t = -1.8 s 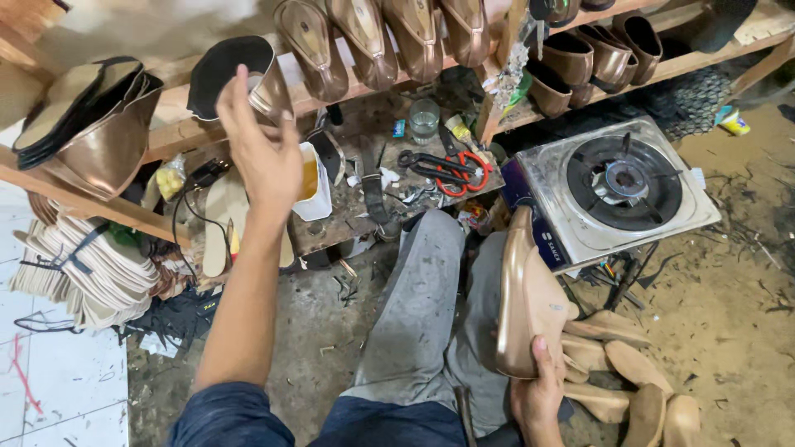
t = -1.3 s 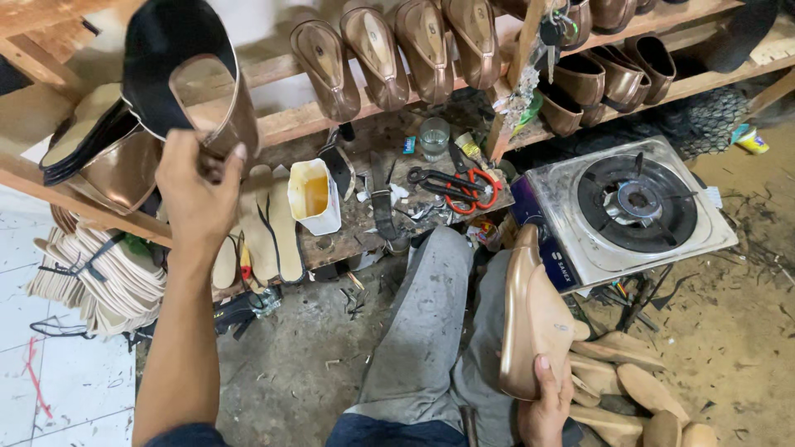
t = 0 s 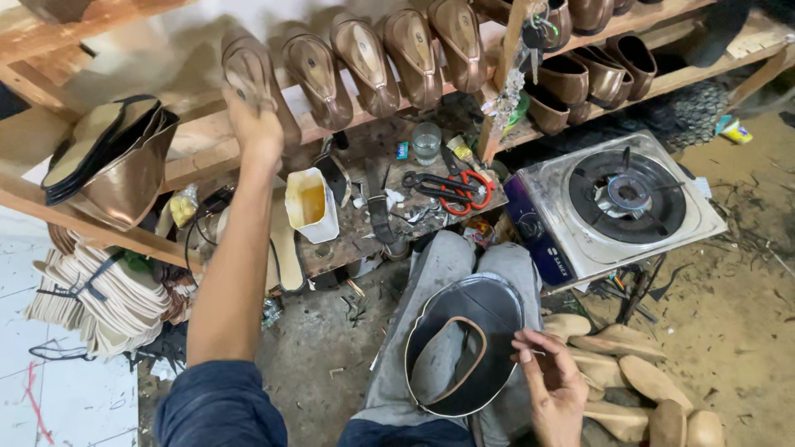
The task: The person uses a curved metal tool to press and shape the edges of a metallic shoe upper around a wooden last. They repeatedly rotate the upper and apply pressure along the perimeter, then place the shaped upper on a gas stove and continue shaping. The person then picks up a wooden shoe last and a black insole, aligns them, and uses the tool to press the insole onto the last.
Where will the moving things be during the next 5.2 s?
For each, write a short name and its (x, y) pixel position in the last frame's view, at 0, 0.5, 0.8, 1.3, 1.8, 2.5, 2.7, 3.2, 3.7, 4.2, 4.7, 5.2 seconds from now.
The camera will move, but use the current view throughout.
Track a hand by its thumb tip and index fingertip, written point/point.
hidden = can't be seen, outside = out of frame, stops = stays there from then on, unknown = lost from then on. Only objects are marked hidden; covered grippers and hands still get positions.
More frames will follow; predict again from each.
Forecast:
bronze shoe on a wooden last: (258, 89) (288, 117) stops
bronze shoe upper with black lining: (463, 345) (463, 345) (442, 301) (372, 193) stops
wooden shoe last: hidden hidden hidden hidden hidden (490, 391) (490, 391) (490, 391) (490, 391) (491, 384) (496, 398) (555, 418)
wooden shoe last: hidden hidden hidden hidden hidden outside outside outside outside (554, 442) (554, 442) hidden
left hand: (267, 88)/(223, 60) (441, 282)/(443, 248) (404, 264)/(412, 247) (428, 263)/(423, 230) (449, 334)/(460, 298) (409, 337)/(419, 304) (407, 329)/(413, 300) (408, 329)/(405, 299) (399, 333)/(401, 301) (396, 335)/(404, 300) (409, 336)/(413, 304) (448, 330)/(454, 296)
right hand: (525, 353)/(528, 333) (548, 353)/(555, 334) (543, 363)/(553, 345) (549, 368)/(550, 357) (604, 391)/(609, 390) (526, 425)/(536, 420) outside outside outside (458, 421)/(482, 417) (488, 435)/(517, 422) (560, 419)/(574, 419)

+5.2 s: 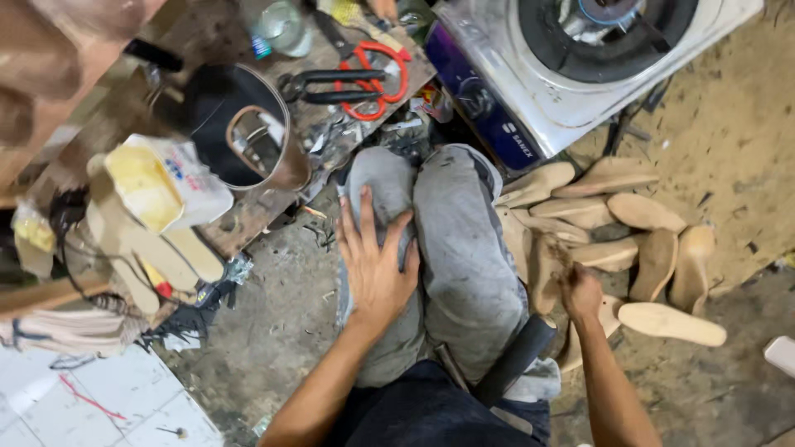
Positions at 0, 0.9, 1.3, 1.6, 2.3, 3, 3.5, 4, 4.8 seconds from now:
wooden shoe last: (545, 273) (412, 234) (411, 235) (407, 234) (407, 234) (410, 243) (442, 232) (420, 226) (386, 192)
black and tan insole: hidden hidden hidden hidden (176, 193) (199, 292) (395, 208) (379, 172) (357, 148)
tan insole with black edging: (186, 246) (186, 246) (173, 199) (159, 201) (123, 262) stops
left hand: (413, 245)/(408, 209) (336, 186)/(305, 152) (210, 200)/(176, 200) (228, 205)/(180, 203) (220, 194)/(172, 200) (217, 304)/(209, 270) (362, 218)/(381, 174) (398, 192)/(409, 157) (338, 140)/(410, 116)
right hand: (552, 263)/(566, 258) (492, 244)/(483, 205) (466, 235)/(464, 195) (465, 237)/(462, 196) (465, 237)/(462, 196) (469, 249)/(453, 204) (478, 270)/(483, 231) (466, 273)/(471, 228) (449, 269)/(463, 216)

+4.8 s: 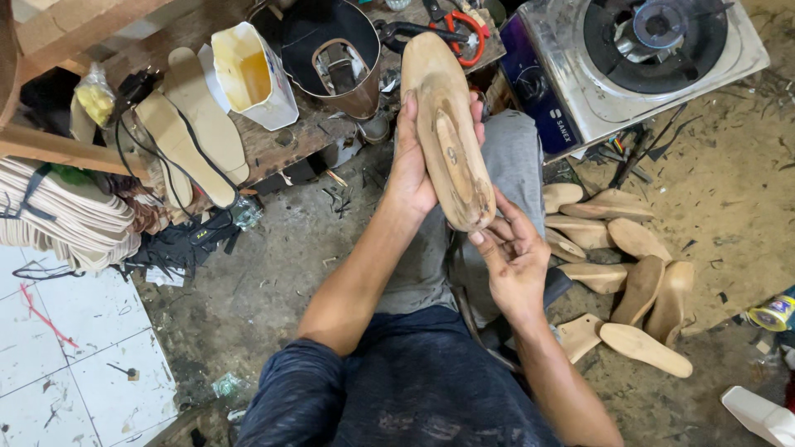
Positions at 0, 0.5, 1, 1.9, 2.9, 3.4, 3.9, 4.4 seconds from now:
bronze shoe upper with black lining: (332, 56) (332, 56) (332, 56) (332, 56) (332, 56) (332, 56) (317, 56) (313, 47)
wooden shoe last: (447, 134) (458, 150) (474, 171) (486, 150) (491, 145) (485, 149) stops
black and tan insole: (425, 98) (422, 67) (444, 81) (485, 138) (492, 155) (492, 156) (497, 159) (501, 163)
left hand: (404, 94)/(469, 91) (396, 112)/(470, 94) (415, 156)/(489, 120) (509, 157)/(526, 107) (485, 177)/(493, 158) (497, 185)/(501, 159) (502, 188)/(506, 162) (504, 199)/(510, 170)
right hand: (472, 233)/(495, 188) (485, 269)/(483, 217) (494, 286)/(484, 223) (521, 207)/(497, 154) (440, 75)/(417, 47) (393, 85)/(383, 70) (386, 83)/(371, 59) (382, 53)/(368, 42)

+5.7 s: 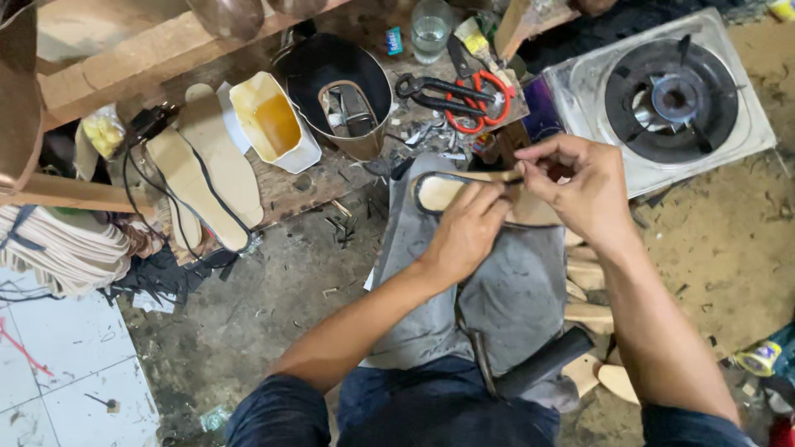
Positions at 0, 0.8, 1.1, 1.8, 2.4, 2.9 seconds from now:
wooden shoe last: (497, 194) (517, 193) (519, 194) (516, 193) (513, 193) (508, 186)
black and tan insole: (497, 200) (517, 196) (518, 197) (515, 195) (512, 196) (509, 185)
curved metal hammer with black handle: (534, 369) (534, 369) (526, 379) (595, 266) (617, 285) (571, 288)
left hand: (500, 217)/(508, 201) (507, 206)/(509, 198) (511, 208)/(512, 199) (508, 208)/(513, 190) (507, 210)/(512, 167) (488, 217)/(513, 166)
right hand: (523, 170)/(522, 158) (520, 339)/(525, 308) (533, 391)/(524, 354) (543, 270)/(546, 259) (551, 269)/(550, 264) (532, 297)/(537, 278)

